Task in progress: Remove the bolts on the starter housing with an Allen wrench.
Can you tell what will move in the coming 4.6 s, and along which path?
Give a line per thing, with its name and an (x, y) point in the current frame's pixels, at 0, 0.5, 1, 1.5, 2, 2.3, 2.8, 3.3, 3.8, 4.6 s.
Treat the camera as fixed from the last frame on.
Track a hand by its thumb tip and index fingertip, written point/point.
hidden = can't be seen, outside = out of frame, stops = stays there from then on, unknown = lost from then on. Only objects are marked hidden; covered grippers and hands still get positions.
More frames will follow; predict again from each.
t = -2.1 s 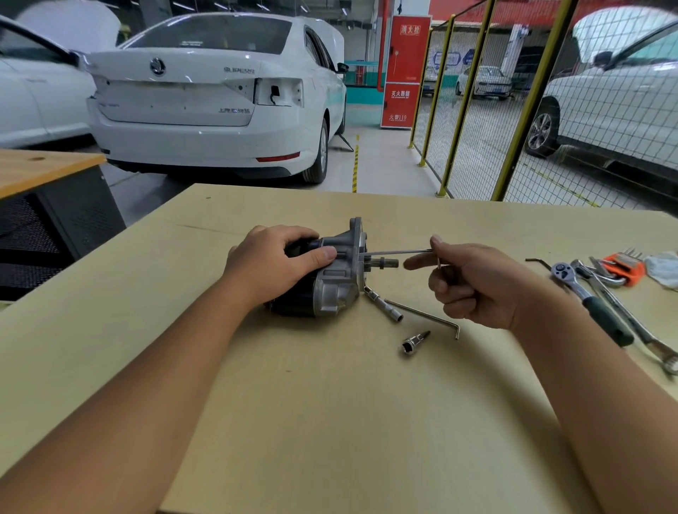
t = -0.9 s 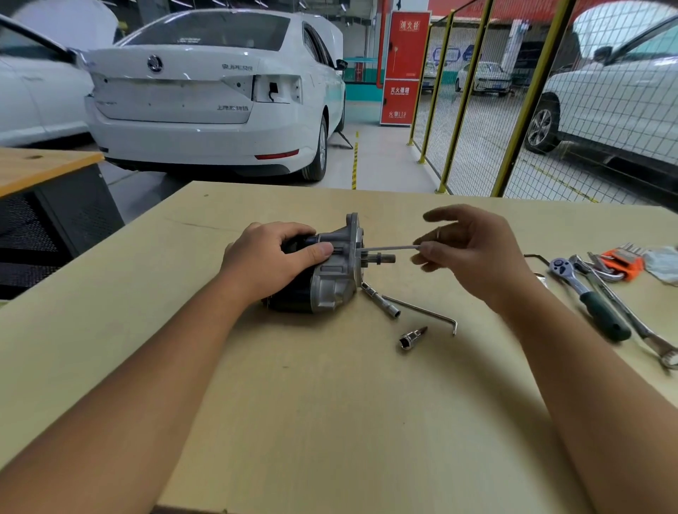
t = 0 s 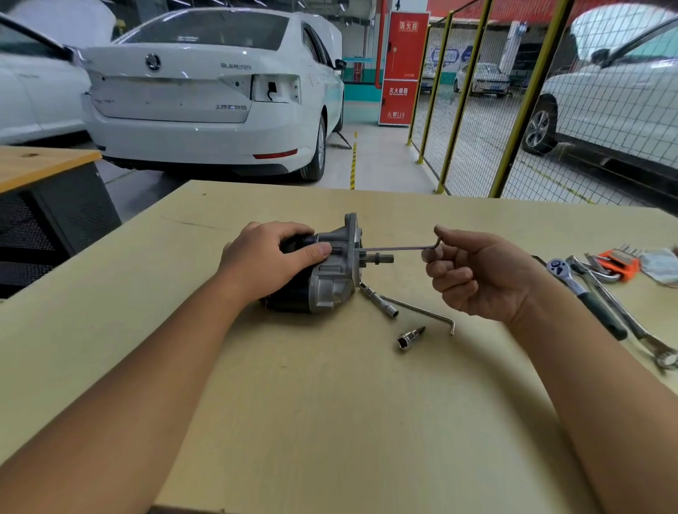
black and silver starter motor: (310, 269) (310, 268) (310, 270) (310, 273) (309, 277) stops
silver Allen wrench: (403, 249) (409, 262) (399, 259) (399, 257) (397, 263) (391, 264) (389, 268) stops
left hand: (328, 242)/(316, 232) (328, 242)/(316, 232) (328, 244)/(318, 235) (330, 246)/(319, 240) (333, 249)/(315, 244) (331, 249)/(317, 246) (337, 249)/(317, 247) (338, 256)/(319, 245) (338, 249)/(322, 246) (337, 247)/(323, 245)
right hand: (432, 231)/(429, 257) (399, 273)/(390, 288) (395, 257)/(403, 270) (393, 261)/(401, 266) (394, 262)/(402, 266) (389, 265)/(390, 268) (382, 275)/(394, 274) (375, 273)/(386, 272) (381, 262)/(386, 267) (376, 266)/(384, 281)

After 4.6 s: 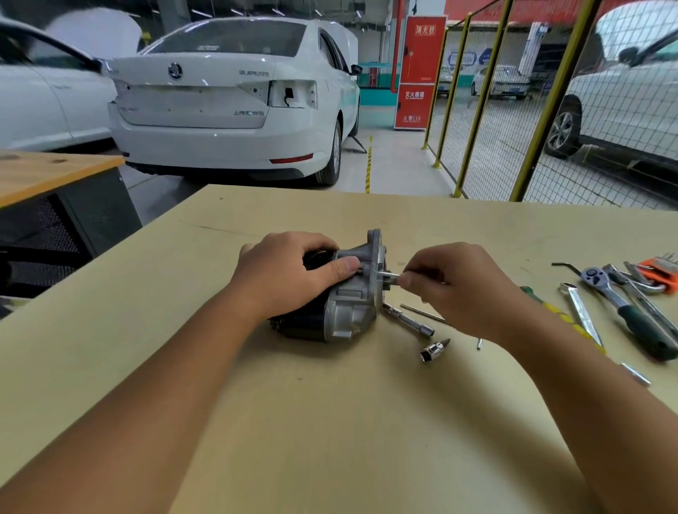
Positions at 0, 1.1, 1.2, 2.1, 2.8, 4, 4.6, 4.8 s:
right hand: (398, 274)/(406, 290) (399, 283)/(404, 278) (400, 282)/(404, 282) (414, 266)/(417, 274) (420, 269)/(416, 275) (411, 269)/(414, 278) (412, 280)/(421, 283) (408, 276)/(420, 295)

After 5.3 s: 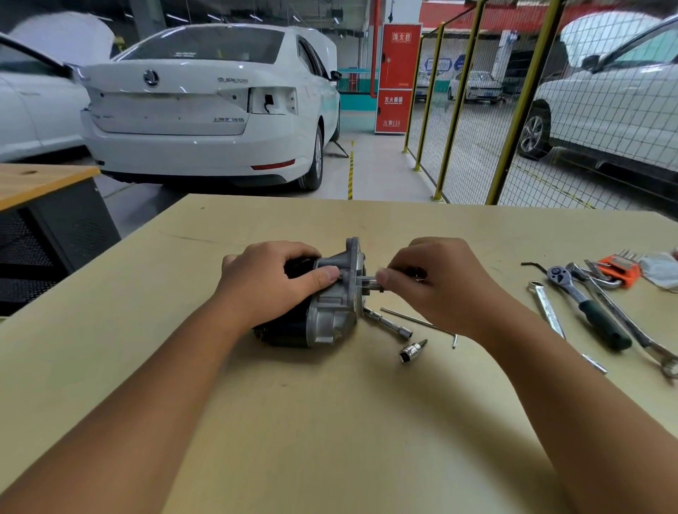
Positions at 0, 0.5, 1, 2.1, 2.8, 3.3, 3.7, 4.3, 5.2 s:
right hand: (377, 274)/(388, 283) (380, 273)/(386, 280) (384, 267)/(392, 275) (384, 288)/(400, 289) (388, 286)/(396, 282) (388, 280)/(395, 281) (386, 276)/(388, 283) (396, 275)/(393, 282) (383, 283)/(393, 280)

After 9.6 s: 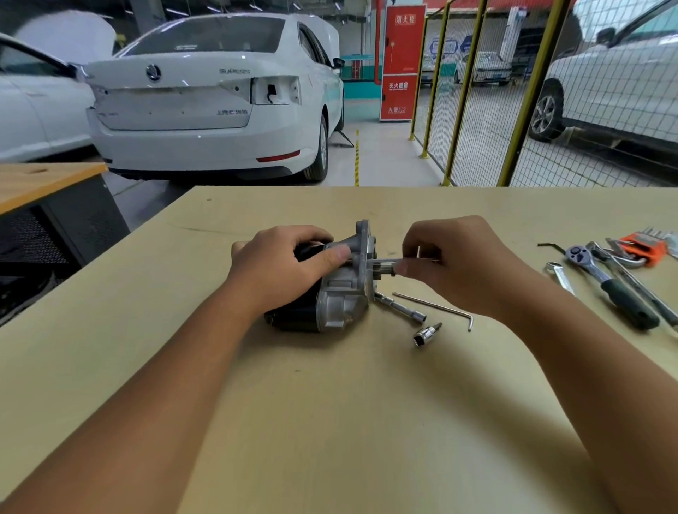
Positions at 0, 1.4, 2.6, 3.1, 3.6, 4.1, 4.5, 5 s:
black and silver starter motor: (319, 281) (317, 281) (317, 282) (317, 281) (318, 281) (312, 281) (312, 274) (300, 272)
left hand: (345, 244)/(334, 238) (341, 243)/(330, 238) (342, 242)/(332, 238) (341, 241)/(333, 237) (345, 246)/(331, 238) (373, 256)/(376, 233) (377, 256)/(386, 255) (345, 234)/(356, 226)
right hand: (395, 260)/(406, 263) (396, 257)/(400, 268) (396, 259)/(399, 269) (388, 261)/(393, 268) (386, 260)/(391, 262) (402, 241)/(395, 238) (411, 234)/(402, 250) (421, 272)/(411, 275)

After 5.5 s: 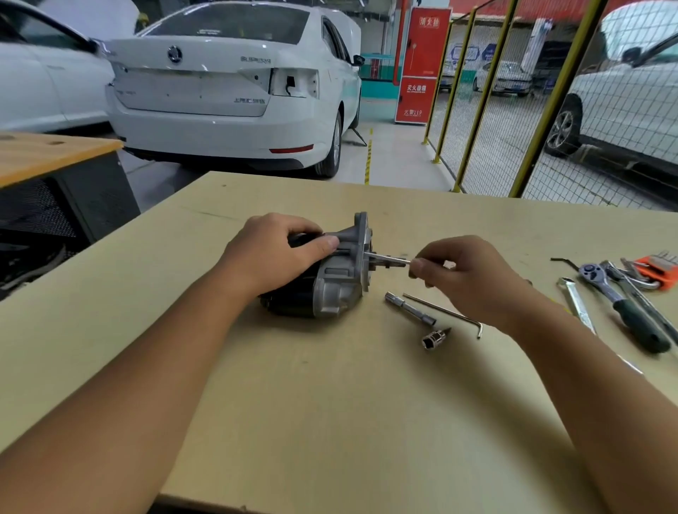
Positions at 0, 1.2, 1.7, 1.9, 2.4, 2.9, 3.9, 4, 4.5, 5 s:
black and silver starter motor: (315, 269) (325, 278) (324, 278) (325, 277) (326, 277) (327, 276) stops
silver Allen wrench: (408, 261) (418, 259) (415, 266) (414, 262) (413, 264) (415, 264) (418, 266) stops
left hand: (335, 238)/(328, 239) (356, 242)/(341, 242) (359, 254)/(339, 240) (356, 240)/(340, 242) (360, 249)/(340, 241) (357, 246)/(340, 238) (362, 247)/(343, 242) (362, 249)/(343, 242) (361, 247)/(343, 241) (359, 243)/(346, 242)
right hand: (412, 261)/(416, 281) (414, 250)/(412, 261) (409, 269)/(415, 264) (408, 254)/(409, 262) (402, 269)/(413, 268) (405, 264)/(414, 266) (414, 270)/(421, 266) (413, 270)/(421, 268) (413, 263)/(417, 263) (413, 257)/(415, 261)

